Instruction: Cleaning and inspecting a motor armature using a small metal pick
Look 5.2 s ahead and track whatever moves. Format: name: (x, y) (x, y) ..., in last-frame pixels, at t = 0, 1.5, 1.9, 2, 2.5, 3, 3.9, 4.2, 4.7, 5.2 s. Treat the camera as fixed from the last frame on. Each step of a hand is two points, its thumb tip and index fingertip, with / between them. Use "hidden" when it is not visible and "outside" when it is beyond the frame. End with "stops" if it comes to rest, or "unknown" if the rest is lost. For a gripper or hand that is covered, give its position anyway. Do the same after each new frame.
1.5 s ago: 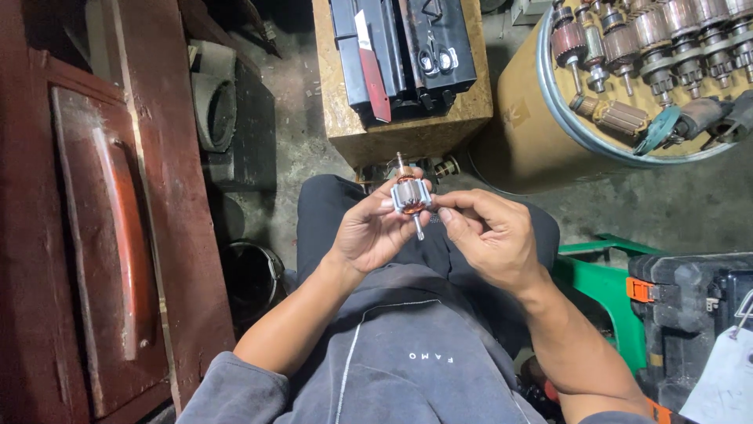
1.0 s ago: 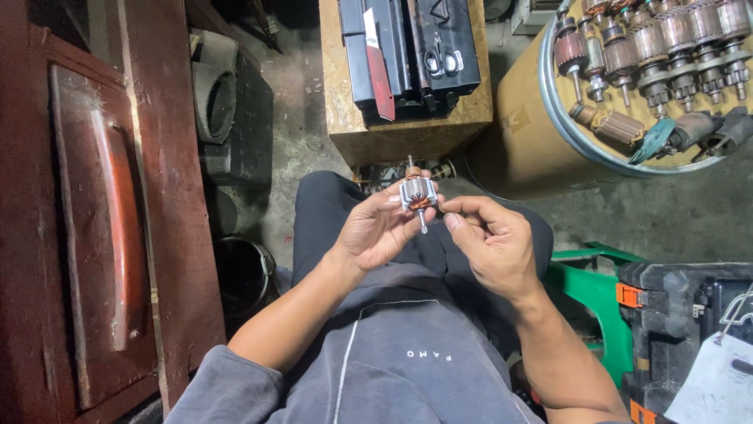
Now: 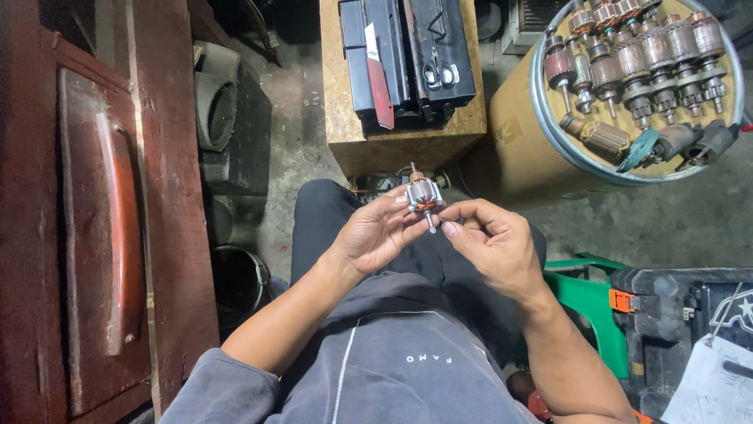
small motor armature with copper windings: (422, 194) (420, 210) (423, 214) (423, 215) (419, 220) (408, 209) (412, 195) (411, 200) (412, 204) (417, 210)
left hand: (407, 202)/(427, 183) (422, 223)/(418, 188) (418, 228)/(421, 190) (418, 227)/(423, 190) (410, 234)/(419, 194) (396, 220)/(418, 183) (399, 201)/(413, 182) (407, 197)/(408, 189) (415, 202)/(407, 193) (422, 216)/(417, 191)
right hand: (447, 229)/(444, 222) (435, 191)/(440, 194) (442, 196)/(450, 199) (445, 197)/(453, 199) (446, 207)/(452, 208) (441, 216)/(436, 210) (440, 220)/(433, 217) (437, 217)/(427, 217) (436, 201)/(436, 200) (434, 194)/(437, 193)

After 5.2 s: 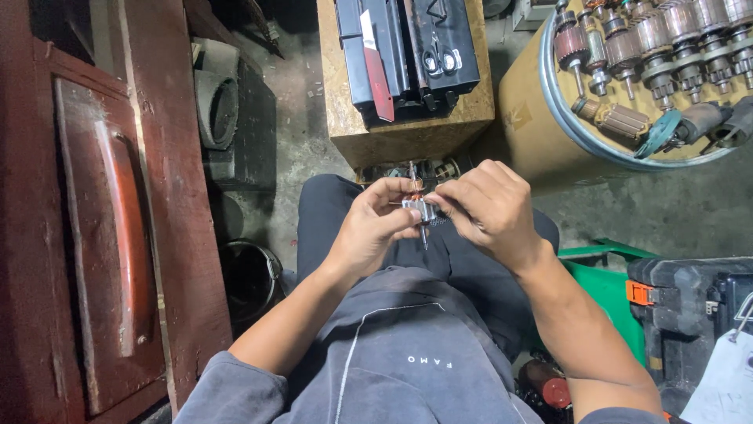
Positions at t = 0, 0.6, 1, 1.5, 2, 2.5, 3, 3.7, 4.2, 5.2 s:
small motor armature with copper windings: (419, 207) (423, 213) (421, 218) (413, 217) (406, 195) (410, 191) (410, 199) (416, 205) (420, 210) (419, 218)
left hand: (424, 213)/(418, 187) (421, 230)/(423, 187) (414, 236)/(415, 196) (402, 232)/(412, 188) (392, 209)/(414, 168) (394, 200)/(409, 174) (410, 199)/(405, 187) (420, 208)/(414, 193) (423, 224)/(417, 190) (413, 236)/(417, 197)
right hand: (434, 191)/(437, 190) (443, 190)/(453, 198) (447, 197)/(458, 204) (447, 207)/(455, 215) (444, 221)/(437, 217) (436, 215)/(428, 214) (441, 212)/(434, 212) (438, 199)/(438, 200) (437, 189)/(446, 196) (445, 201)/(454, 209)

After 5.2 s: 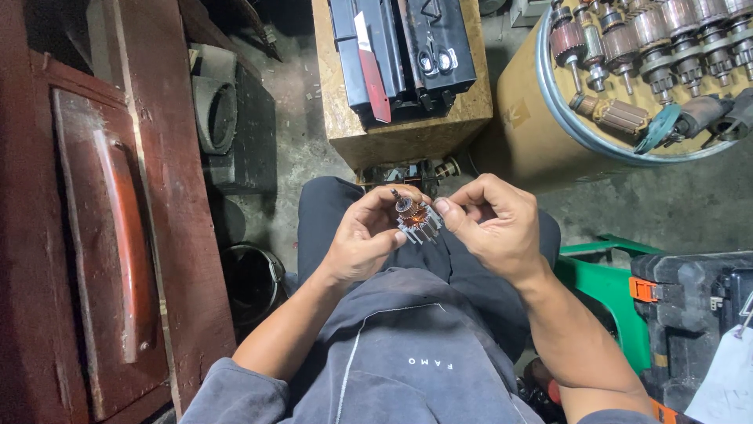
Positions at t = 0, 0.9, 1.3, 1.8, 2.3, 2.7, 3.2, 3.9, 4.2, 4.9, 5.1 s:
small motor armature with copper windings: (415, 219) (405, 196) (409, 192) (411, 195) (415, 200) (419, 206) (423, 213) (417, 218) (410, 212) (410, 190) (411, 191)
left hand: (410, 237)/(413, 198) (391, 210)/(413, 169) (394, 204)/(413, 172) (407, 196)/(408, 188) (418, 200)/(413, 188) (427, 216)/(418, 187) (421, 229)/(421, 191) (413, 237)/(415, 197) (399, 226)/(412, 185) (396, 204)/(414, 168) (400, 197)/(409, 177)
right hand: (440, 202)/(450, 209) (440, 220)/(434, 217) (439, 224)/(434, 219) (439, 209)/(426, 211) (434, 194)/(435, 196) (433, 187)/(438, 192) (443, 196)/(452, 198) (446, 202)/(453, 205) (443, 212)/(445, 212) (440, 224)/(437, 218) (435, 214)/(429, 211)

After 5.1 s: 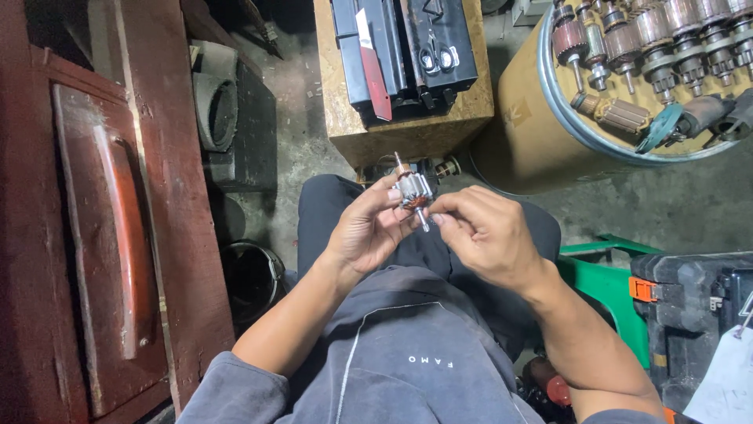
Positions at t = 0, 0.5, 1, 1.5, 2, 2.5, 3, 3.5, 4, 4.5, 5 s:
small motor armature with copper windings: (412, 188) (412, 197) (419, 205) (425, 208) (421, 214) (409, 200) (408, 193) (411, 192) (414, 197) (421, 205) (426, 208)
left hand: (401, 195)/(410, 174) (414, 199)/(406, 186) (426, 213)/(418, 189) (420, 226)/(421, 185) (417, 230)/(417, 192) (395, 212)/(413, 173) (394, 206)/(414, 167) (403, 197)/(407, 181) (417, 200)/(409, 186) (428, 217)/(420, 185) (421, 223)/(422, 183)
right hand: (437, 211)/(431, 209) (439, 202)/(435, 200) (435, 188)/(439, 192) (446, 191)/(453, 194) (448, 196)/(456, 196) (442, 207)/(439, 201) (442, 219)/(436, 216) (437, 211)/(430, 209) (438, 196)/(438, 197) (436, 186)/(441, 188) (448, 186)/(458, 192)

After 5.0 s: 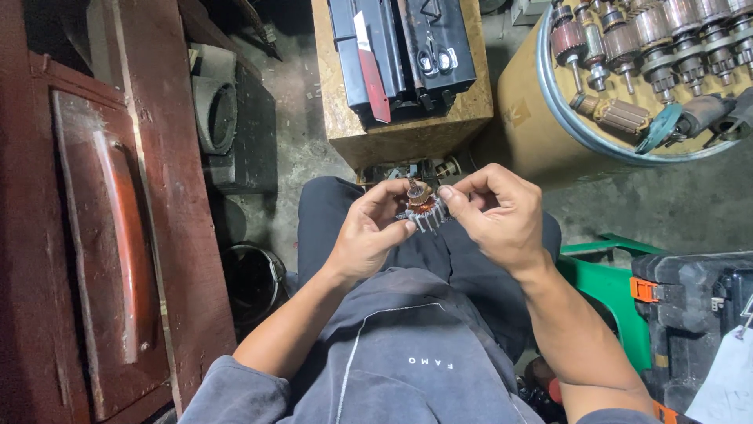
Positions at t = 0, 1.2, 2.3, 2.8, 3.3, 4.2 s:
small motor armature with copper windings: (424, 210) (410, 202) (410, 198) (414, 205) (422, 211) (414, 220)
left hand: (419, 225)/(419, 185) (397, 216)/(419, 176) (412, 200)/(404, 188) (418, 209)/(410, 191) (421, 226)/(417, 190) (404, 234)/(417, 194)
right hand: (445, 188)/(455, 193) (442, 223)/(440, 221) (435, 213)/(431, 212) (434, 196)/(435, 198) (442, 195)/(449, 200) (445, 205)/(453, 209)

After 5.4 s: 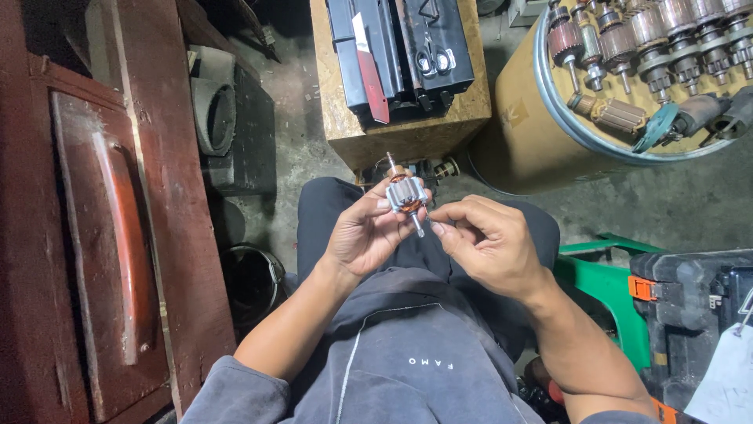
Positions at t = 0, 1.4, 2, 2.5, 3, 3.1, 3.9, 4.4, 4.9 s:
small motor armature with copper windings: (405, 193) (415, 209) (419, 212) (416, 218) (405, 199) (404, 197) (409, 196) (412, 205) (418, 211)
left hand: (389, 206)/(410, 171) (422, 217)/(412, 193) (414, 227)/(414, 190) (411, 233)/(412, 194) (390, 214)/(409, 175) (390, 211)/(410, 174) (404, 200)/(404, 188) (414, 208)/(408, 193) (421, 219)/(415, 193)
right hand: (437, 223)/(433, 221) (430, 191)/(432, 193) (441, 193)/(449, 196) (442, 201)/(450, 203) (440, 213)/(437, 211) (442, 215)/(437, 211) (433, 221)/(424, 213) (433, 198)/(434, 199) (432, 193)/(435, 195)

